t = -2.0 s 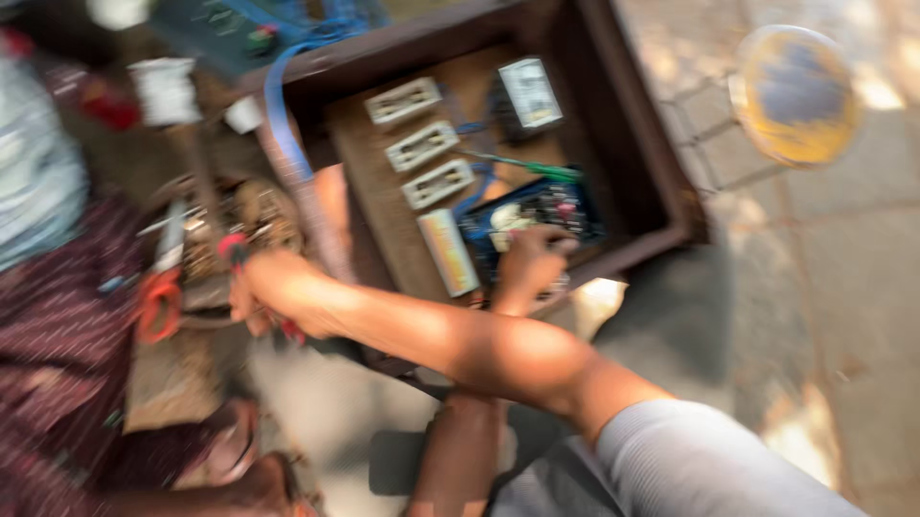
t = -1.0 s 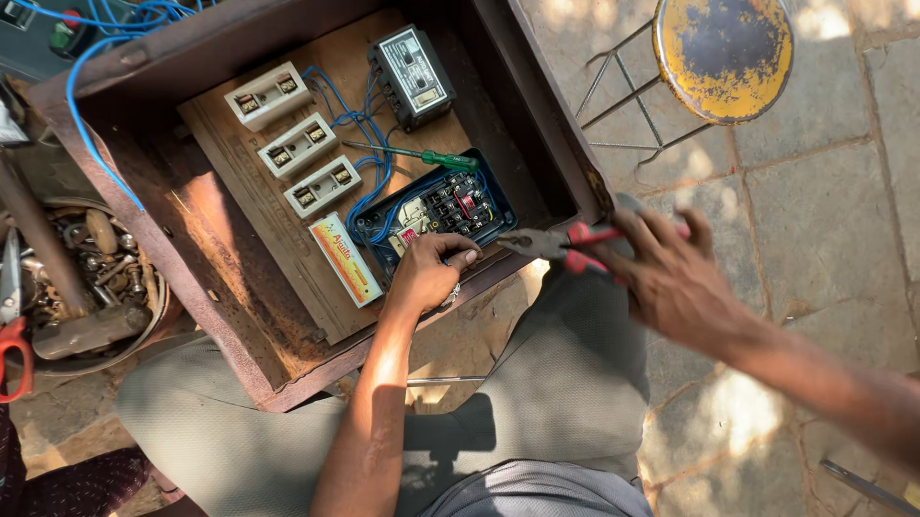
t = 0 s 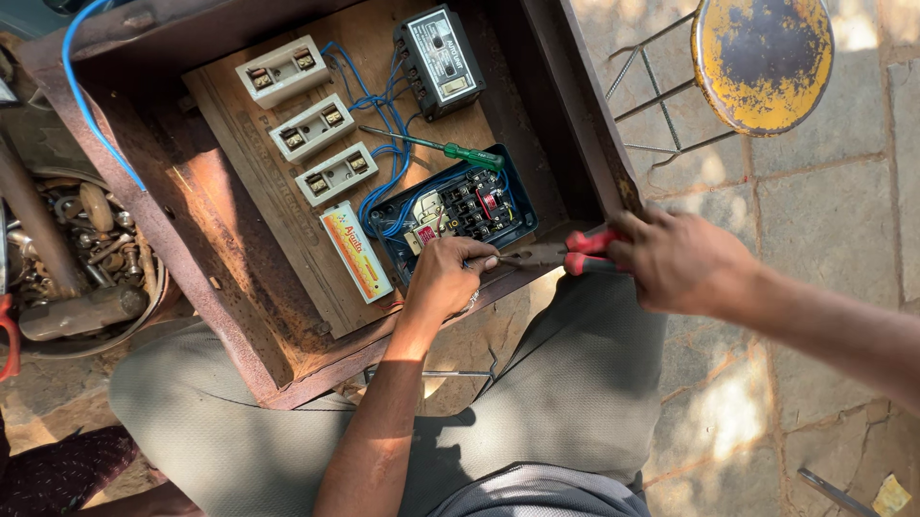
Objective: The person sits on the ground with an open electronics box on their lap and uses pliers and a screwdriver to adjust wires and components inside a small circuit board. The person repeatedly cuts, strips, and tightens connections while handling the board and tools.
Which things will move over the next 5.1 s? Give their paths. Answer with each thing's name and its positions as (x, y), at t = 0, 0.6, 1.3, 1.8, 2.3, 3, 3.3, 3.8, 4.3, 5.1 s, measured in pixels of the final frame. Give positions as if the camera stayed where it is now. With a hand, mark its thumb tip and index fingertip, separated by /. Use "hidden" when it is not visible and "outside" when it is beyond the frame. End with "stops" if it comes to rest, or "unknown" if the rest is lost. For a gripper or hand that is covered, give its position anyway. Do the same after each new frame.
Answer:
red-handled pliers: (589, 253) (587, 238) (601, 260) (585, 233) (599, 260) (626, 248) (608, 259) (606, 265) (609, 295) (607, 296)
short thin wire lead: (497, 257) (501, 253) (500, 251) (502, 252) (499, 252) (482, 229) (506, 246) (506, 251) (507, 252) (509, 260)
left hand: (495, 259)/(499, 252) (493, 258)/(498, 247) (493, 258)/(496, 248) (497, 255)/(499, 245) (495, 253)/(500, 243) (472, 238)/(478, 223) (484, 253)/(500, 240) (493, 257)/(507, 244) (493, 252)/(505, 242) (501, 260)/(507, 252)
right hand: (638, 265)/(620, 250) (637, 252)/(595, 219) (661, 267)/(652, 270) (633, 236)/(592, 211) (653, 272)/(643, 280) (675, 299)/(626, 260) (660, 291)/(608, 243) (648, 287)/(617, 255) (648, 317)/(618, 303) (662, 314)/(627, 299)

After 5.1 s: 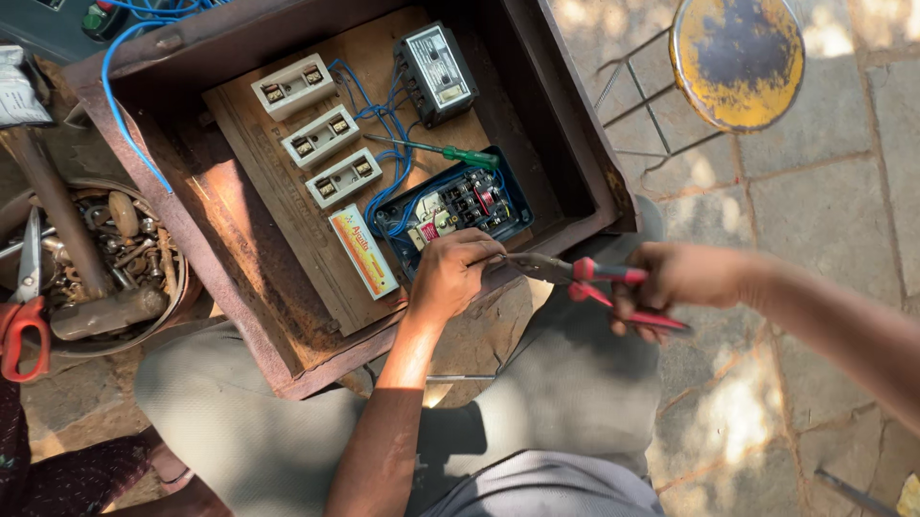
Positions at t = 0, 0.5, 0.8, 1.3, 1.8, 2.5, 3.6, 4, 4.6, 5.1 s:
red-handled pliers: (597, 284) (612, 432) stops
short thin wire lead: (505, 256) (492, 237) (464, 239) (450, 255) (443, 251) (446, 250) (433, 246) (403, 248) (391, 232) (396, 233)
left hand: (497, 255)/(502, 247) (489, 239)/(491, 228) (458, 238)/(459, 228) (437, 241)/(428, 248) (437, 253)/(422, 262) (441, 259)/(436, 247) (427, 253)/(426, 248) (392, 245)/(394, 236) (382, 224)/(387, 224) (385, 228)/(388, 228)
right hand: (650, 302)/(617, 290) (661, 467)/(631, 421) (645, 450)/(639, 424) (463, 253)/(462, 244) (453, 247)/(455, 239) (449, 248)/(447, 240) (439, 255)/(443, 244) (429, 252)/(425, 243) (421, 247)/(417, 239) (424, 249)/(423, 235)

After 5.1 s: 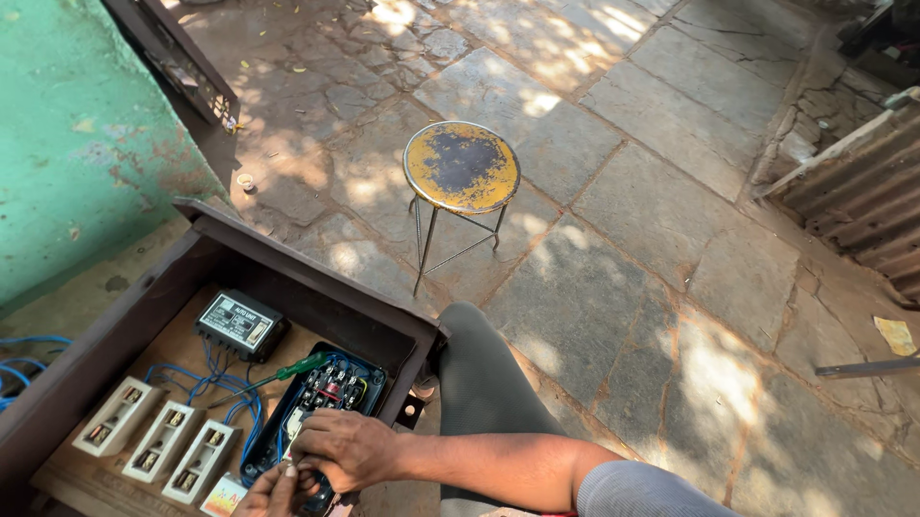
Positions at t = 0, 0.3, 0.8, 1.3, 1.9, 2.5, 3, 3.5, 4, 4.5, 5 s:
red-handled pliers: outside outside outside outside (407, 454) (389, 453) (379, 461) (411, 416) (503, 501) (349, 445) (343, 434)
short thin wire lead: (292, 462) (303, 454) (326, 437) (340, 439) (355, 426) (351, 427) (347, 435) (338, 439) (313, 469) (340, 480) (348, 460)
left hand: (290, 459)/(296, 456) (260, 477)/(271, 476) (329, 447)/(319, 432) (333, 448)/(338, 440) (345, 438)/(353, 434) (348, 436)/(356, 435) (369, 441)/(348, 457) (356, 427)/(326, 460) (321, 474)/(294, 461) (314, 480)/(306, 458) (341, 475)/(327, 458)
right hand: (309, 467)/(301, 455) (314, 463)/(309, 445) (327, 435)/(326, 426) (611, 508)/(557, 473) (487, 471)/(464, 458) (455, 465)/(416, 451) (449, 471)/(420, 466) (470, 448)/(440, 428) outside/(524, 512) (368, 492)/(371, 467) (359, 465)/(366, 451)

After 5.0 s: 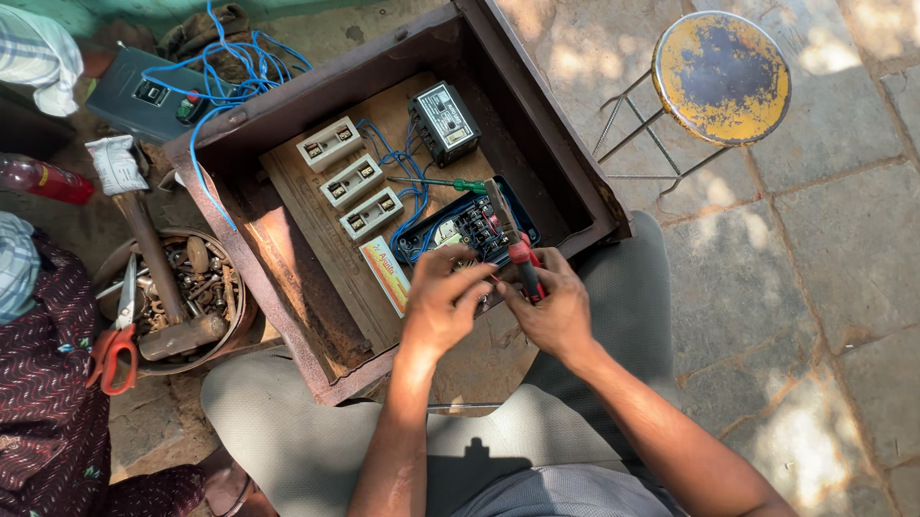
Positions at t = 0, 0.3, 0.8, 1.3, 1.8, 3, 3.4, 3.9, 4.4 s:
red-handled pliers: (520, 251) (530, 243) (530, 302) (528, 296) (554, 267) (620, 446) stops
short thin wire lead: (492, 279) (508, 282) (489, 261) (487, 263) (469, 266) (492, 267) (468, 254) (460, 253) (498, 248)
left hand: (481, 286)/(480, 266) (495, 289)/(496, 279) (480, 269)/(481, 261) (490, 271)/(485, 270) (484, 252)/(452, 281) (482, 271)/(485, 268) (461, 256)/(461, 251) (450, 242)/(453, 241) (492, 251)/(490, 247)
right hand: (498, 288)/(507, 282) (518, 286)/(530, 285) (557, 357)/(520, 314) (550, 342)/(530, 326) (553, 326)/(533, 297) (513, 276)/(498, 262) (512, 238)/(517, 235) (510, 236)/(513, 220) (509, 252)/(511, 245)

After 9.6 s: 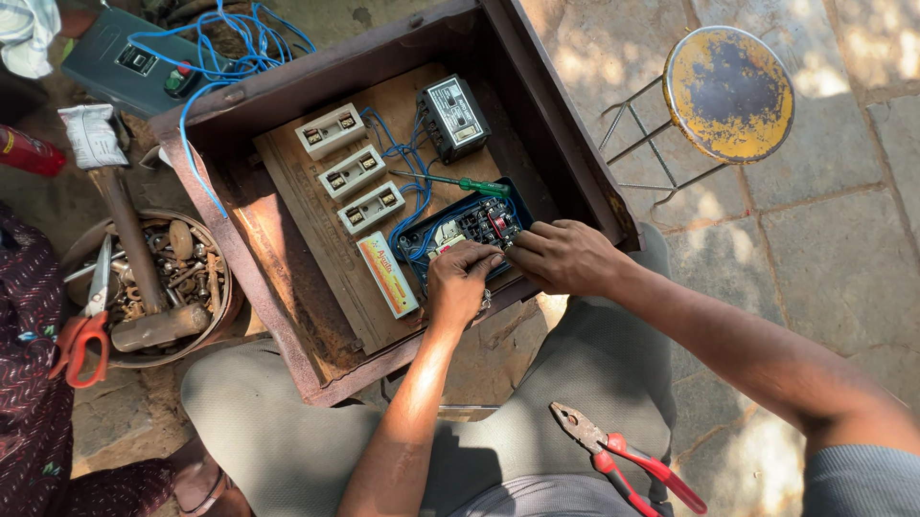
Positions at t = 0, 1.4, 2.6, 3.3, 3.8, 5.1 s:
red-handled pliers: (618, 458) (616, 457) (592, 271) (593, 313) (610, 457) (605, 445)
short thin wire lead: (505, 251) (503, 258) (510, 265) (513, 269) (484, 253) (494, 274)
left hand: (499, 256)/(498, 250) (500, 258)/(503, 252) (503, 265)/(505, 261) (500, 268)/(505, 262) (476, 256)/(479, 249) (488, 279)/(489, 270)
right hand: (517, 268)/(510, 250) (642, 509)/(665, 469) (626, 287)/(616, 263) (646, 349)/(610, 349) (678, 512)/(650, 463) (502, 274)/(504, 269)

